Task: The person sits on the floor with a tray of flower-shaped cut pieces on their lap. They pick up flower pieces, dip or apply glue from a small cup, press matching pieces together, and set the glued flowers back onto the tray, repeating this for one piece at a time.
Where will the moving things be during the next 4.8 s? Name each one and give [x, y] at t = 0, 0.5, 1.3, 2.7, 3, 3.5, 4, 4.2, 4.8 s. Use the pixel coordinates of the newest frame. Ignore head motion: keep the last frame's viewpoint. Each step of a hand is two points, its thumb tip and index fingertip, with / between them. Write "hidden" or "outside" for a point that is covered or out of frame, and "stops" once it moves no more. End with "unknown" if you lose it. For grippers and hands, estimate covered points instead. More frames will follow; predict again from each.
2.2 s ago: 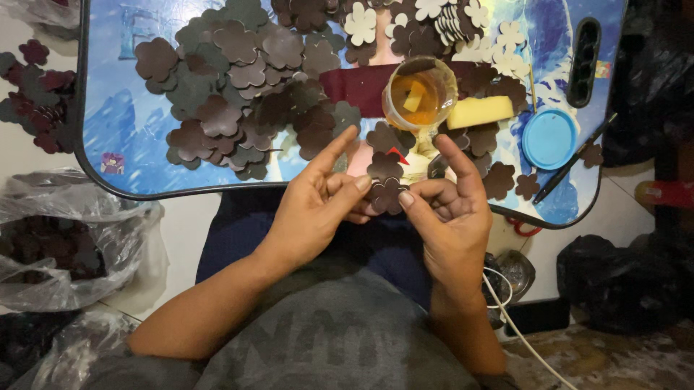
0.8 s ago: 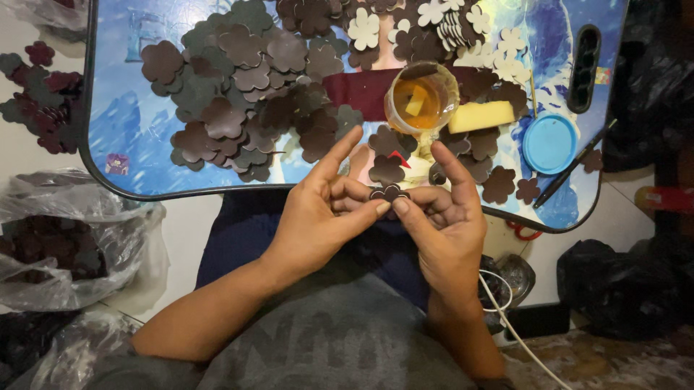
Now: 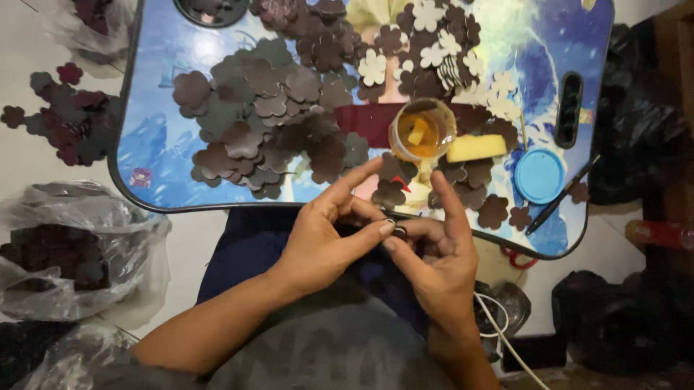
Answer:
layered brown flower piece: [395, 229] [363, 70] hidden hidden hidden hidden hidden hidden hidden
small brown flower with white back: hidden hidden hidden [379, 215] [384, 220] [385, 223] [382, 234] [375, 248] [370, 243]
left hand: [385, 230]/[377, 160] [349, 66]/outside [373, 83]/[375, 77] [369, 220]/[369, 166] [367, 223]/[365, 158] [365, 224]/[359, 155] [363, 228]/[369, 172] [360, 235]/[373, 201] [330, 190]/[330, 174]
right hand: [392, 245]/[442, 178] [427, 221]/[482, 167] [389, 158]/[423, 134] [415, 266]/[400, 242] [408, 243]/[393, 220] [401, 244]/[388, 221] [415, 234]/[441, 206] [390, 252]/[428, 205] [386, 251]/[417, 206]

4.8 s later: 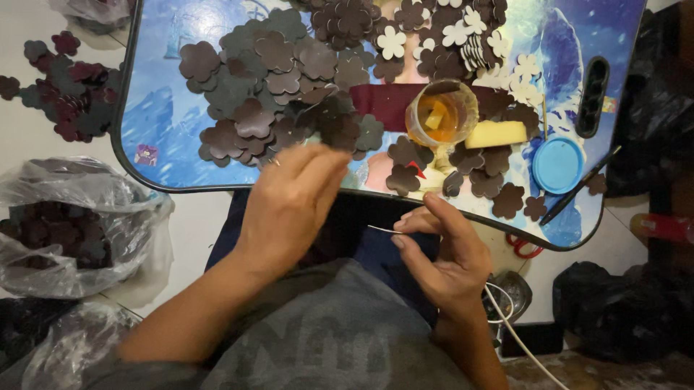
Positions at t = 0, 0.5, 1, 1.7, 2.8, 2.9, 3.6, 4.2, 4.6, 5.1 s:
small brown flower with white back: [383, 230] [379, 229] [397, 228] [400, 220] [391, 211] stops
brown flower cutout: hidden hidden [376, 195] [400, 215] [391, 209] stops
left hand: [344, 174]/[344, 157] [333, 161]/[335, 155] [362, 187]/[361, 173] [378, 208]/[391, 173] [382, 215]/[370, 155] [379, 213]/[368, 154] [384, 213]/[375, 157] [385, 213]/[375, 156] [382, 215]/[364, 152] [387, 219]/[373, 150]
right hand: [398, 238]/[433, 193] [393, 234]/[423, 190] [416, 236]/[458, 185] [421, 220]/[457, 169] [416, 213]/[458, 166] [424, 212]/[462, 165] [410, 218]/[447, 167] [409, 215]/[446, 164] [426, 212]/[453, 167] [407, 217]/[447, 164]

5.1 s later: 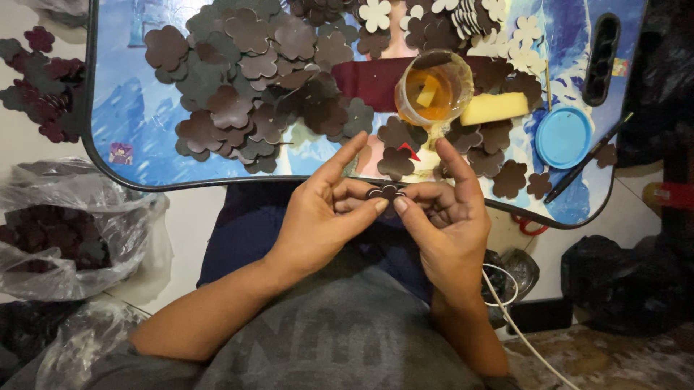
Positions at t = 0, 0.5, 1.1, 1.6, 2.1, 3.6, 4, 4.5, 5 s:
small brown flower with white back: [375, 13] [375, 13] [375, 13] [375, 13] [382, 20] [397, 180] [397, 187] [396, 192] [388, 215]
left hand: [380, 205]/[362, 132] [359, 185]/[357, 137] [381, 199]/[364, 118] outside [374, 35]/[371, 10] [377, 190]/[373, 126] [378, 195]/[377, 130] [375, 195]/[373, 131] [373, 204]/[386, 171]
right hand: [401, 202]/[442, 142] [410, 200]/[454, 142] [409, 207]/[456, 143] [443, 174]/[503, 117] [403, 118]/[434, 86] [430, 217]/[418, 195] [418, 208]/[404, 186] [433, 215]/[418, 199] [404, 220]/[453, 164]

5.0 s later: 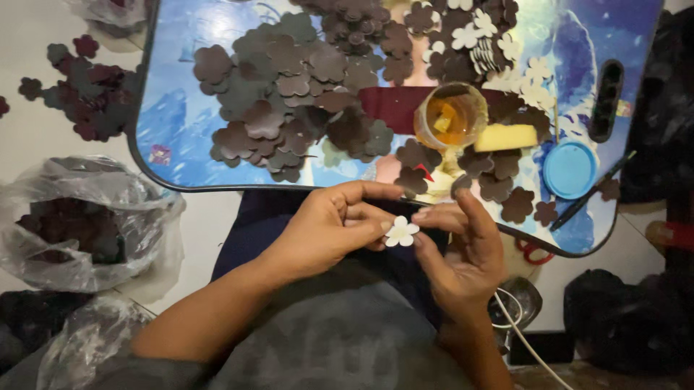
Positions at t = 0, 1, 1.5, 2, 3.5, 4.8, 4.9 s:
small brown flower with white back: [400, 232] [399, 213] [407, 215] [411, 220] [404, 209] [407, 211] [409, 212]
brown flower cutout: hidden hidden hidden [387, 198] [402, 207] [406, 209] [408, 210]
left hand: [387, 221]/[400, 191] [249, 127]/[239, 125] [347, 168]/[354, 155] [375, 187]/[376, 171] [373, 204]/[385, 165] [388, 214]/[378, 161] [382, 206]/[376, 162]
right hand: [415, 238]/[464, 188] [414, 227]/[460, 181] [421, 228]/[468, 183] [428, 231]/[475, 183] [424, 214]/[468, 171] [422, 215]/[456, 169] [426, 215]/[459, 170]

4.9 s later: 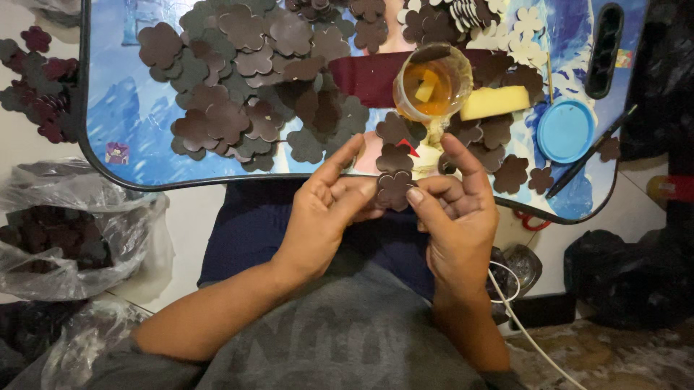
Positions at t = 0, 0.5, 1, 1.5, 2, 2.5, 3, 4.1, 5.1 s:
small brown flower with white back: [395, 191] [398, 196] [398, 199] [397, 199] [391, 205] [390, 96] hidden hidden hidden
brown flower cutout: [395, 188] [398, 193] [398, 196] [397, 196] [391, 202] [389, 95] hidden hidden hidden
large brown flower cutout: hidden hidden hidden hidden hidden hidden hidden [360, 95] [359, 117]
dark grey flower cutout: hidden hidden hidden hidden hidden hidden hidden [226, 17] [317, 126]
left hand: [366, 187]/[358, 140] [378, 205]/[373, 150] [380, 209]/[371, 152] [381, 208]/[374, 151] [382, 209]/[379, 156] [370, 107]/[371, 39] [313, 49]/[302, 8] [210, 41]/[212, 6] [351, 111]/[364, 52]
right hand: [413, 193]/[446, 141] [415, 200]/[452, 144] [414, 203]/[451, 145] [414, 202]/[452, 145] [387, 226]/[433, 149] [404, 227]/[477, 144] [421, 199]/[494, 133] [366, 124]/[436, 30] [363, 126]/[426, 74]

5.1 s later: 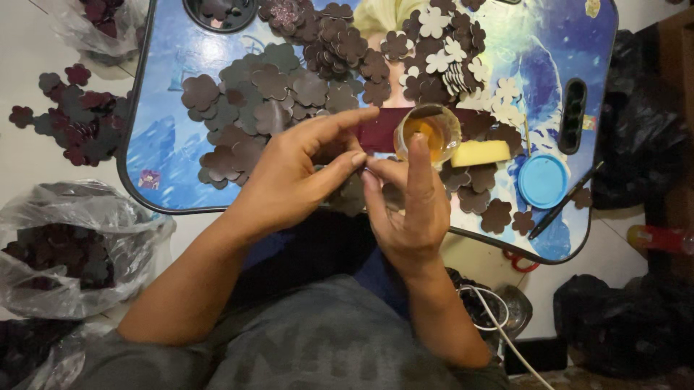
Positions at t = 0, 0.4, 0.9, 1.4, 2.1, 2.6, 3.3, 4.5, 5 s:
large brown flower cutout: [365, 163] [387, 188] hidden hidden hidden hidden hidden hidden hidden
dark grey flower cutout: [329, 167] [354, 201] stops
left hand: [358, 156]/[372, 111] [312, 103]/[314, 62] [367, 180]/[377, 161] [356, 177]/[369, 160] [355, 173]/[360, 155] [445, 90]/[468, 84] [448, 85]/[450, 76] [374, 148]/[377, 120] [380, 138]/[373, 126]
right hand: [368, 169]/[422, 133] [399, 194]/[489, 142] [408, 169]/[441, 137] [396, 157]/[430, 139] [494, 243]/[453, 211] [501, 233]/[474, 196] [395, 165]/[512, 104] [416, 185]/[449, 157] [409, 199]/[445, 168]

